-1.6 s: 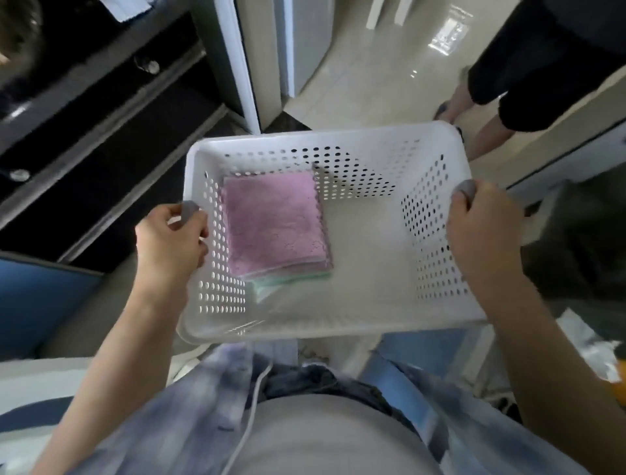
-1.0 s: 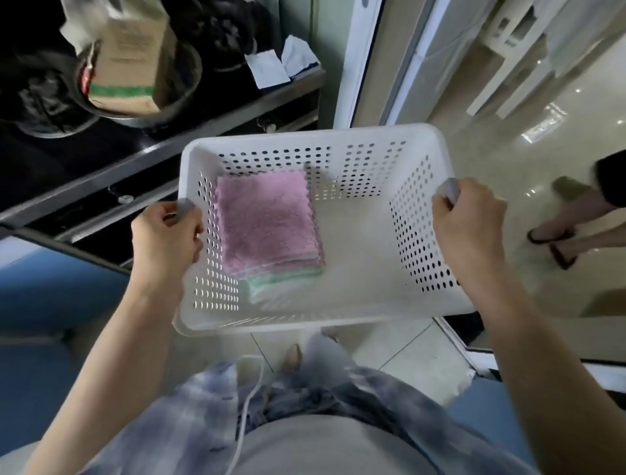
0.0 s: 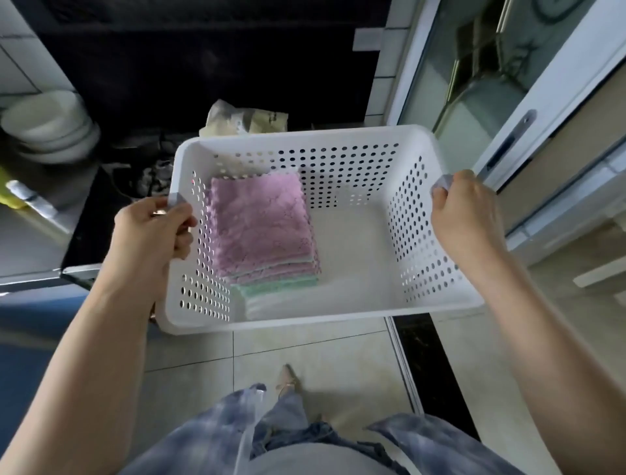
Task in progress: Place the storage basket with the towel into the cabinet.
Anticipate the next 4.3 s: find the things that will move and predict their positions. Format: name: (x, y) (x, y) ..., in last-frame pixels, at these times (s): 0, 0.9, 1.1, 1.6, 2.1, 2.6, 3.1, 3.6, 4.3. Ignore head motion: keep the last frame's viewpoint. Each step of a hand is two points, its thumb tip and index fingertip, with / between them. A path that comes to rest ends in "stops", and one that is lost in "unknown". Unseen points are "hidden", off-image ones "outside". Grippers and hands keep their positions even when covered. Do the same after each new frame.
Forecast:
white perforated basket with folded towels: (313, 230) (281, 34) outside outside outside outside outside outside outside
left hand: (189, 207)/(189, 209) outside outside outside outside unknown
right hand: (443, 180)/(446, 187) outside outside outside outside outside outside outside outside

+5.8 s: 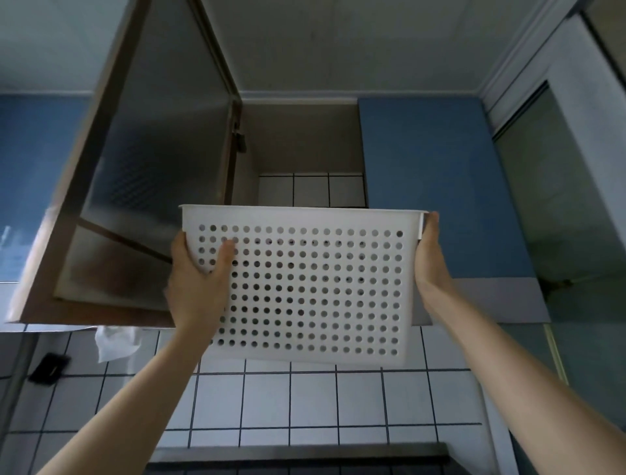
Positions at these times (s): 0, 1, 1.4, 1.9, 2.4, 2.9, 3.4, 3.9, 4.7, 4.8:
white perforated basket with folded towels: (303, 284) (315, 280) (321, 274) (294, 263) (275, 256) (280, 272) (281, 276) (274, 267) stops
blue cabinet door with pale bottom strip: (147, 162) (147, 162) (147, 162) (147, 162) (147, 162) (147, 162) (147, 162) (147, 162) (144, 147) (147, 152)
left hand: (229, 242)/(189, 228) (363, 309)/(297, 243) (333, 295)/(282, 239) (265, 281)/(244, 244) (289, 279)/(273, 242) (275, 301)/(268, 270) (265, 303)/(265, 278) (193, 359)/(195, 348) (122, 342)/(134, 325) (127, 346)/(131, 314)
right hand: (435, 205)/(383, 226) (386, 222)/(393, 219) (413, 251)/(401, 260) (357, 253)/(356, 250) (315, 258)/(323, 242) (317, 282)/(313, 275) (315, 286)/(313, 285) (307, 293)/(301, 277) (65, 256)/(38, 211) (68, 250)/(54, 214)

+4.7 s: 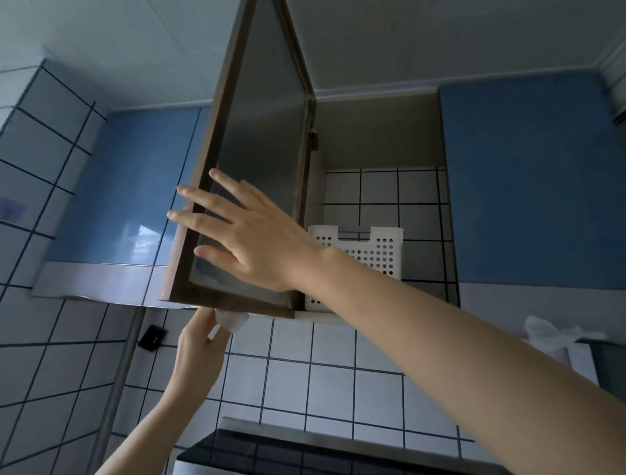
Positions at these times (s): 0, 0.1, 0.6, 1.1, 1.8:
blue cabinet door with pale bottom strip: (252, 152) (255, 156) (347, 179) (376, 201) (369, 204)
left hand: (227, 324)/(237, 310) (230, 328)/(235, 300) (329, 325)/(321, 303) (368, 334)/(385, 334) (372, 331)/(386, 328)
right hand: (197, 248)/(178, 210) (200, 243)/(188, 212) (400, 244)/(391, 237) (471, 292)/(465, 270) (458, 303)/(455, 279)

